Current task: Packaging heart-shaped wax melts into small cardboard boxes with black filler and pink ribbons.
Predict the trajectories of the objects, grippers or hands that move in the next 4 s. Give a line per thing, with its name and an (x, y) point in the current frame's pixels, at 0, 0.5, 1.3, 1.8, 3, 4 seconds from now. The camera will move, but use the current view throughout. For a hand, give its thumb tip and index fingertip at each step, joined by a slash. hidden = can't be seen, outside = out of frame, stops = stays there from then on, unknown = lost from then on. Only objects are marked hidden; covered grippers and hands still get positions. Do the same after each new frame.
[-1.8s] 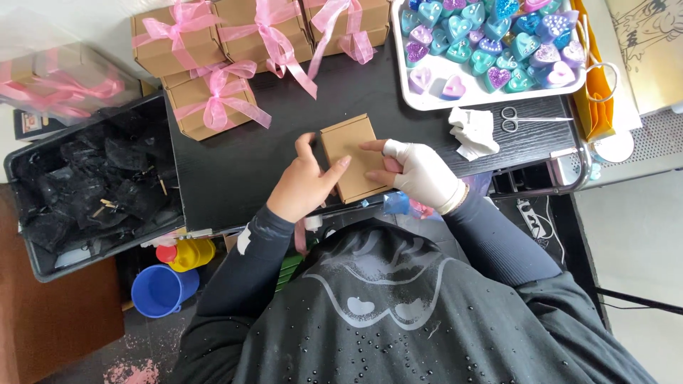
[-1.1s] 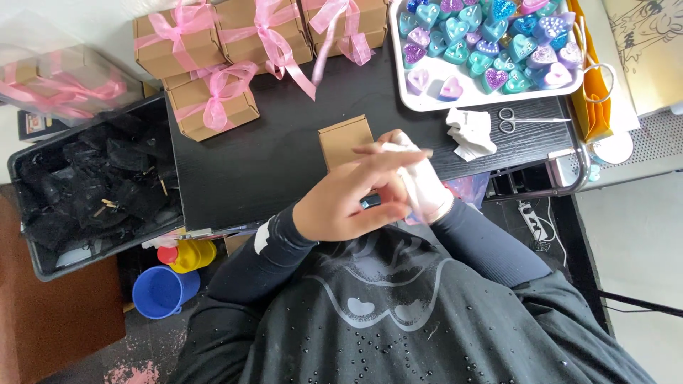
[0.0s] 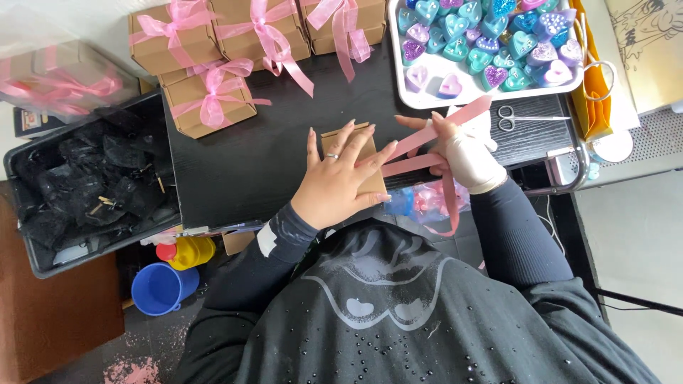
small brown cardboard box: (354, 163) (352, 166) (350, 165) (358, 166) (364, 162) (372, 164)
pink satin ribbon: (416, 156) (417, 156) (408, 157) (389, 170) (365, 169) (363, 173)
left hand: (388, 202)/(392, 144) (389, 203)/(397, 152) (390, 199)/(396, 153) (384, 182)/(395, 145) (344, 159)/(344, 138) (353, 158)/(350, 160)
right hand: (436, 113)/(401, 123) (441, 118)/(415, 122) (379, 193)/(382, 140) (374, 226)/(371, 206) (372, 159)/(376, 137) (389, 181)/(401, 189)

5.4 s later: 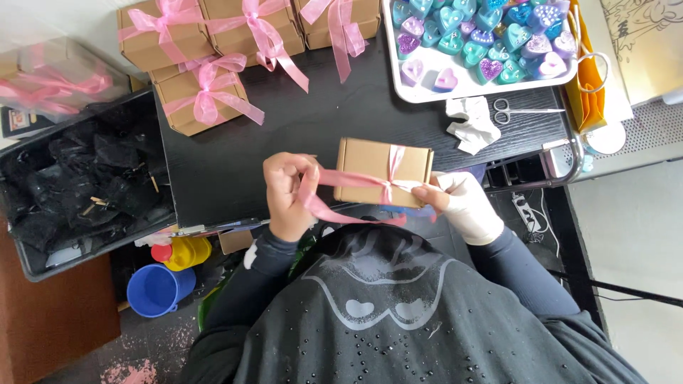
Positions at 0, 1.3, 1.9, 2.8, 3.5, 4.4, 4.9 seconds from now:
small brown cardboard box: (383, 173) (360, 184) (368, 184) (357, 172) (358, 161) (355, 153) (354, 153)
pink satin ribbon: (376, 185) (373, 191) (375, 187) (366, 179) (362, 165) (364, 157) (364, 157)
left hand: (307, 167)/(292, 161) (309, 194)/(355, 172) (313, 181)/(342, 175) (326, 176)/(351, 181) (352, 165)/(302, 135) (360, 168)/(345, 156) (383, 191)/(386, 185)
right hand: (418, 189)/(424, 206) (404, 191)/(395, 197) (425, 185)/(382, 178) (398, 183)/(424, 188) (384, 172)/(413, 173) (376, 159)/(382, 164) (378, 155)/(383, 162)

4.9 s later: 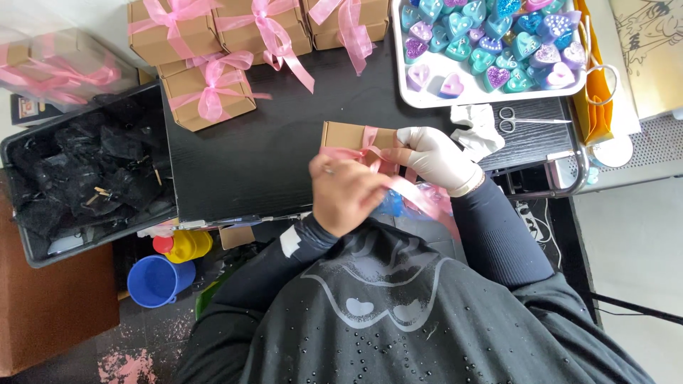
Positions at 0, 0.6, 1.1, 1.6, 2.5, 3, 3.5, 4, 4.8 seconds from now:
small brown cardboard box: (361, 151) (362, 152) (364, 152) (365, 153) (370, 154) (367, 151) (365, 148) (375, 153) (370, 177)
pink satin ribbon: (370, 156) (359, 155) (368, 153) (373, 154) (370, 148) (372, 149) (372, 148) (384, 163) (371, 182)
left hand: (389, 190)/(392, 184) (273, 109)/(194, 79) (355, 151)/(356, 137) (375, 154)/(365, 126) (366, 152)/(363, 122) (368, 152)/(365, 126) (367, 150)/(363, 123) (365, 151)/(376, 128) (359, 178)/(337, 180)
right hand: (385, 154)/(389, 162) (388, 153)/(391, 162) (390, 154)/(392, 163) (412, 153)/(415, 158) (379, 179)/(383, 155) (374, 190)/(380, 183) (373, 203)/(385, 190) (468, 257)/(483, 242) (400, 181)/(401, 167)

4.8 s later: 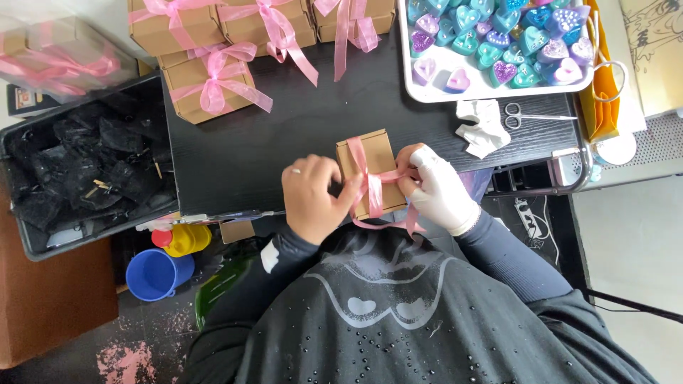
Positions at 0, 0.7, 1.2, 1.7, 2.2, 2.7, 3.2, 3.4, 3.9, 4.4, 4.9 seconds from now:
small brown cardboard box: (371, 174) (382, 149) (385, 155) (385, 154) (382, 152) (385, 153) (384, 156) stops
pink satin ribbon: (372, 179) (379, 149) (378, 156) (374, 155) (370, 154) (372, 155) stops
left hand: (360, 175)/(337, 176) (364, 156)/(345, 164) (351, 169)/(331, 180) (345, 171)/(347, 177) (328, 199)/(324, 196) (303, 159)/(342, 191) (327, 182)/(342, 204) (330, 185)/(329, 205) (339, 170)/(355, 169) (353, 218)/(358, 213) (361, 175)/(374, 162)
right hand: (401, 178)/(402, 164) (403, 140)/(413, 129) (404, 146)/(404, 146) (397, 160)/(381, 156) (399, 159)/(388, 156) (394, 158)/(393, 156) (398, 158)/(389, 159) (397, 159)/(394, 160) (402, 162)/(396, 162) stops

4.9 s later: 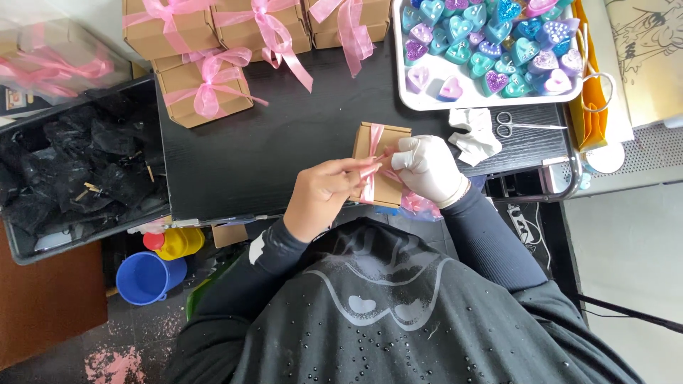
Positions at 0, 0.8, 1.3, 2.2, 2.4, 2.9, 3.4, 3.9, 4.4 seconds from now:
small brown cardboard box: (381, 164) (384, 163) (394, 169) (394, 179) (394, 181) (393, 179) (390, 172) (386, 169) (383, 168)
pink satin ribbon: (372, 164) (377, 163) (386, 165) (390, 174) (388, 173) (389, 177) (387, 172) (383, 168) (380, 163)
left hand: (360, 178)/(373, 166) (372, 166)/(383, 155) (384, 168)/(396, 154) (389, 176)/(392, 158) (394, 187)/(388, 169) (384, 190)/(392, 143) (377, 178)/(387, 169) (382, 167)/(379, 163) (381, 162)/(379, 158)
right hand: (397, 168)/(396, 169) (407, 167)/(399, 167) (403, 154)/(407, 140) (374, 155)/(368, 138) (381, 138)/(375, 121) (398, 145)/(397, 133) (403, 175)/(406, 167) (395, 175)/(402, 163) (389, 173)/(400, 162)

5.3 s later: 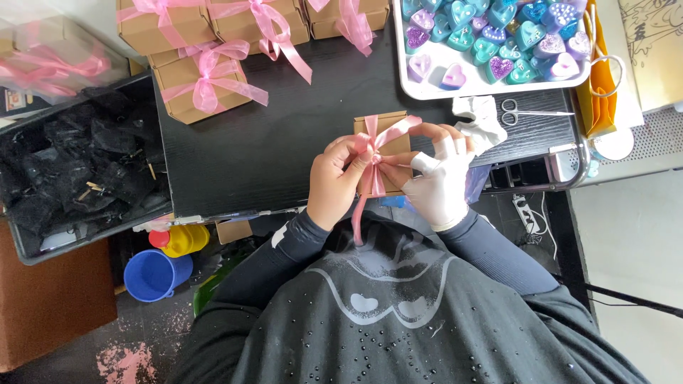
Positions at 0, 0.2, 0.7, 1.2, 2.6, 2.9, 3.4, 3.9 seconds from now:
small brown cardboard box: (383, 155) (383, 151) (388, 160) (389, 157) (393, 162) (394, 162) (396, 169) (389, 169)
pink satin ribbon: (374, 155) (374, 151) (377, 158) (381, 161) (387, 169) (387, 169) (390, 177) (381, 176)
left hand: (369, 153)/(371, 149) (368, 152)/(371, 148) (377, 156)/(374, 149) (363, 153)/(357, 156) (371, 167)/(356, 172) (355, 166)/(345, 168) (362, 172)/(349, 168) (373, 201)/(361, 126)
right hand: (383, 171)/(390, 163) (386, 171)/(387, 161) (390, 169)/(398, 158) (422, 169)/(422, 161) (421, 172)/(424, 166) (416, 169)/(422, 165) (424, 171)/(424, 155) (399, 213)/(439, 148)

